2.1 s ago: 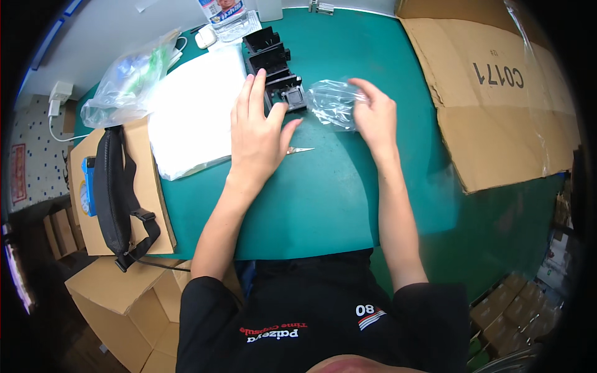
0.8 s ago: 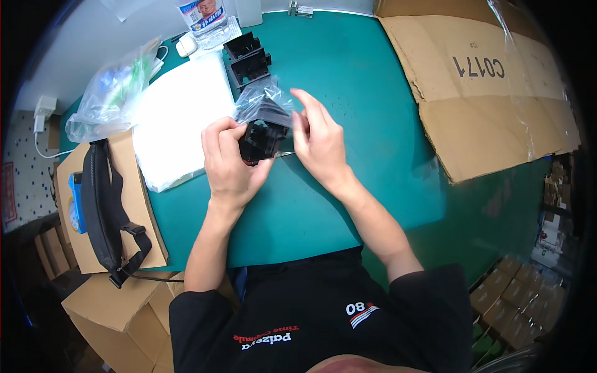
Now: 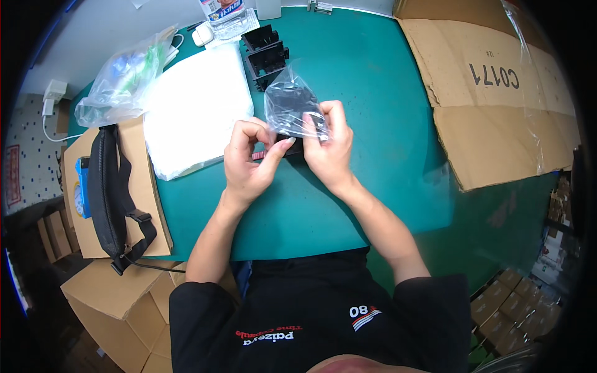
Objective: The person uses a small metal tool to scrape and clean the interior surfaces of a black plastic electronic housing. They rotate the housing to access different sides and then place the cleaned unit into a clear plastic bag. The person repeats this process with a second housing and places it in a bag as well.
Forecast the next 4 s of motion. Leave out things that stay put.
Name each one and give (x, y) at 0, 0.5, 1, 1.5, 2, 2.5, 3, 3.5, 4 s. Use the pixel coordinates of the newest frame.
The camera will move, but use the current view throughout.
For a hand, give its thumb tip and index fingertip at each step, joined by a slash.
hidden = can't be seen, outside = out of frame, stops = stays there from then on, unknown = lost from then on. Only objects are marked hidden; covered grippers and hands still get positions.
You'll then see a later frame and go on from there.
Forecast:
black plastic housing: (295, 117) (320, 110) (383, 93) stops
clear plastic bag: (293, 104) (324, 107) (391, 83) (397, 87) stops
clear plastic bag: hidden hidden hidden (231, 128) (271, 170) (276, 141) (257, 140) (260, 148) (275, 129)
left hand: (283, 142)/(265, 138) (254, 129)/(249, 123) (221, 120)/(213, 116) (218, 122)/(215, 117) (255, 150)/(252, 135) (243, 128)/(243, 130) (229, 123)/(231, 123) (256, 140)/(248, 141) (249, 132)/(249, 126)
right hand: (301, 118)/(316, 115) (357, 85)/(343, 80) (415, 84)/(411, 74) (327, 110)/(332, 97) (265, 175)/(266, 146) (282, 121)/(283, 123) (311, 101)/(329, 88) (267, 147)/(281, 142) (301, 124)/(304, 115)

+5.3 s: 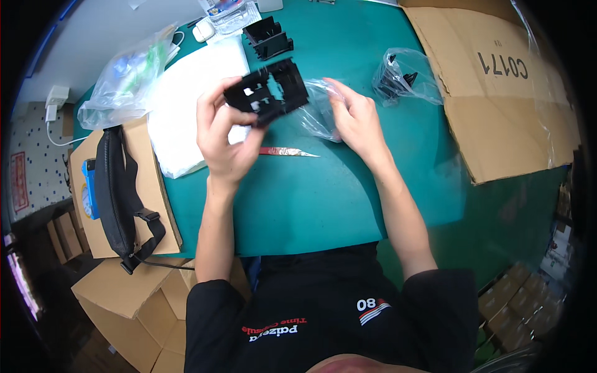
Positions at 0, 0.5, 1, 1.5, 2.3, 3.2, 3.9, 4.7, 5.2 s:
black plastic housing: (268, 92) (296, 130) (291, 126) (279, 111) (289, 109) (304, 104) (353, 80) stops
clear plastic bag: (320, 110) (301, 99) (291, 81) (284, 95) (289, 103) (299, 106) (352, 82) stops
clear plastic bag: hidden hidden hidden hidden hidden hidden hidden (257, 187) (292, 112)
left hand: (269, 117)/(249, 104) (287, 145)/(289, 115) (283, 144)/(279, 113) (299, 133)/(257, 107) (274, 119)/(259, 99) (251, 115)/(253, 103) (221, 114)/(212, 107) (266, 143)/(259, 113) (247, 116)/(257, 112)
right hand: (329, 94)/(325, 85) (323, 92)/(313, 82) (321, 107)/(320, 84) (292, 139)/(300, 120) (300, 129)/(316, 133) (345, 99)/(324, 83) (357, 96)/(381, 67) (277, 177)/(268, 141) (321, 92)/(318, 103)

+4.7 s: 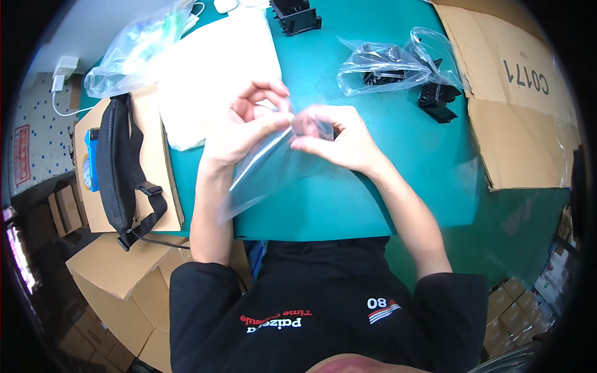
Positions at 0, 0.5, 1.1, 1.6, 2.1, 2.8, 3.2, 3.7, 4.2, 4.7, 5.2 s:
black plastic housing: (296, 16) (296, 16) (296, 16) (296, 16) (296, 16) (290, 14) (326, 112) (300, 98) (296, 88) (291, 84) (325, 86)
clear plastic bag: (272, 166) (317, 90) (296, 129) (310, 111) (298, 102) (312, 92) (315, 68) (307, 63) (306, 78) (296, 77) (324, 88)
left hand: (288, 119)/(283, 87) (270, 88)/(280, 87) (316, 115)/(307, 112) (296, 109)/(284, 121) (263, 85)/(258, 74) (297, 18)/outside (317, 129)/(324, 93) (283, 117)/(289, 86) (287, 110)/(272, 83) (312, 111)/(270, 94) (302, 113)/(305, 93)
right hand: (295, 157)/(287, 119) (350, 73)/(345, 85) (286, 140)/(303, 125) (322, 108)/(326, 95) (331, 93)/(330, 64) (335, 75)/(323, 64) (349, 72)/(329, 57) (336, 89)/(337, 67) (307, 131)/(313, 125) (289, 141)/(308, 122) (339, 85)/(355, 97)

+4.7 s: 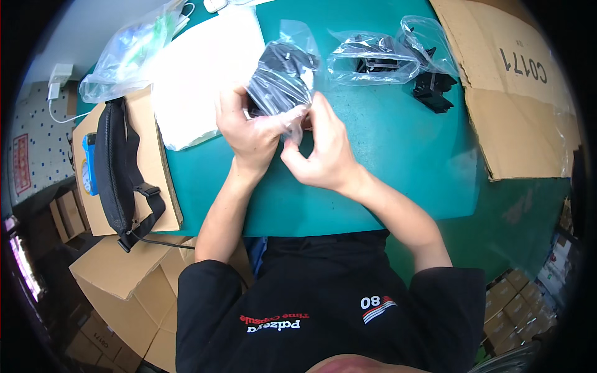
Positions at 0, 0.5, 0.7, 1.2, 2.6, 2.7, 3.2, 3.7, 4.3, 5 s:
black plastic housing: (419, 55) (419, 55) (419, 55) (419, 55) (419, 55) (419, 55) (419, 55) (361, 69) (364, 70) (367, 68)
black plastic housing: (376, 56) (376, 56) (376, 56) (376, 56) (339, 69) (339, 63) (335, 66) (322, 64) (324, 60) (326, 55)
black plastic housing: (281, 80) (315, 80) (302, 87) (316, 92) (306, 68) (306, 65) (295, 65) (285, 63) (283, 60) (288, 59)
clear plastic bag: (427, 45) (427, 45) (427, 45) (427, 45) (427, 45) (427, 45) (427, 45) (361, 64) (364, 67) (367, 61)
clear plastic bag: (373, 59) (373, 59) (373, 59) (373, 59) (341, 64) (341, 58) (337, 63) (325, 60) (325, 55) (328, 50)
clear plastic bag: (285, 73) (313, 82) (302, 85) (321, 88) (306, 64) (307, 62) (294, 61) (284, 58) (284, 55) (289, 54)
left hand: (302, 106)/(259, 91) (292, 108)/(293, 88) (258, 90)/(253, 71) (297, 116)/(298, 76) (320, 95)/(338, 70) (327, 97)/(345, 69) (328, 89)/(329, 67) (322, 87)/(320, 62) (336, 82)/(326, 61) (346, 80)/(354, 59)
right hand: (280, 137)/(299, 117) (330, 78)/(346, 90) (348, 77)/(334, 59) (325, 90)/(337, 74) (355, 59)/(356, 50) (355, 59)/(356, 44) (380, 61)/(413, 14) (365, 64)/(363, 44) (385, 80)/(366, 60) (355, 64)/(374, 51)

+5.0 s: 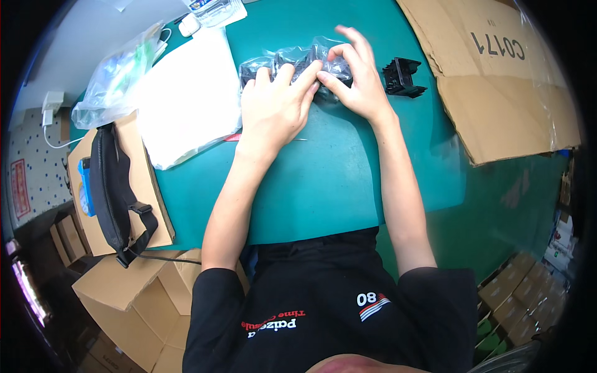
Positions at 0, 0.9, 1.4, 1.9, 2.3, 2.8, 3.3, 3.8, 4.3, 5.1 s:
black plastic housing: (330, 72) (339, 56) (266, 263) (184, 302) (206, 287) hidden hidden hidden hidden hidden
black plastic housing: (292, 65) (259, 169) (238, 258) (190, 316) (209, 299) hidden hidden hidden hidden hidden
black plastic housing: (256, 74) (285, 63) (213, 249) (197, 327) (212, 309) hidden hidden hidden hidden hidden
black plastic housing: (403, 77) (403, 77) (403, 77) (403, 77) (403, 77) (403, 77) (403, 77) (358, 78) (352, 88) (329, 101)
clear plastic bag: (330, 65) (329, 59) (228, 313) (183, 301) (204, 286) hidden hidden hidden hidden hidden
clear plastic bag: (292, 61) (257, 163) (235, 254) (190, 315) (208, 298) hidden hidden hidden hidden hidden
clear plastic bag: (256, 69) (281, 62) (211, 248) (196, 327) (212, 309) hidden hidden hidden hidden hidden
red-handled metal scraping knife: (263, 138) (263, 138) (263, 138) (263, 138) (263, 138) (263, 138) (263, 138) (268, 135) (263, 112) (275, 102)
left hand: (312, 86)/(317, 65) (337, 76)/(335, 72) (240, 263)/(239, 249) (181, 313)/(181, 306) (201, 291)/(204, 285) (206, 286)/(205, 279) (138, 300)/(149, 301) (265, 143)/(265, 127) (259, 95)/(259, 97) (272, 84)/(297, 78)
right hand: (319, 70)/(336, 54) (360, 41)/(344, 22) (375, 36)/(362, 29) (370, 36)/(361, 34) (382, 32)/(375, 28) (366, 43)/(360, 40) (387, 42)/(401, 28) (330, 98)/(342, 60) (319, 107)/(334, 65) (314, 114)/(321, 77)

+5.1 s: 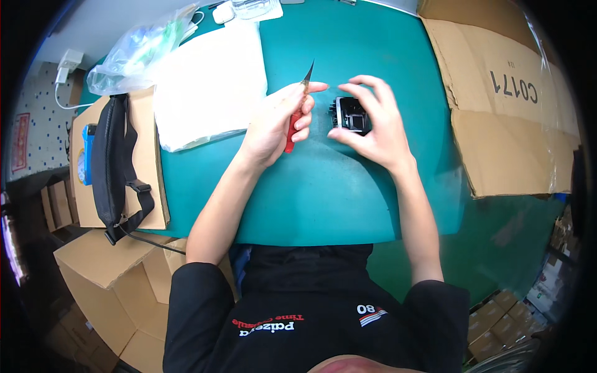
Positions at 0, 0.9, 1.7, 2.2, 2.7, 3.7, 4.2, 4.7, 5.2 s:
black plastic housing: (351, 115) (344, 115) (341, 130) stops
red-handled metal scraping knife: (298, 105) (309, 101) (301, 108) (303, 108) (309, 104) (309, 97) (314, 97) (319, 109) (321, 107)
left hand: (300, 88)/(323, 87) (313, 108)/(311, 89) (314, 105)/(307, 75) (321, 100)/(312, 78) (325, 102)/(318, 81) (325, 96)/(316, 88) (331, 100)/(325, 95) (337, 96)/(329, 100) (339, 110)/(332, 107)
right hand: (333, 125)/(347, 90) (321, 140)/(331, 150) (296, 182)/(292, 181) (278, 197)/(280, 194) (271, 224)/(255, 212) (254, 234)/(242, 231) (263, 275)/(265, 263) (216, 266)/(204, 260) (269, 278)/(267, 267)

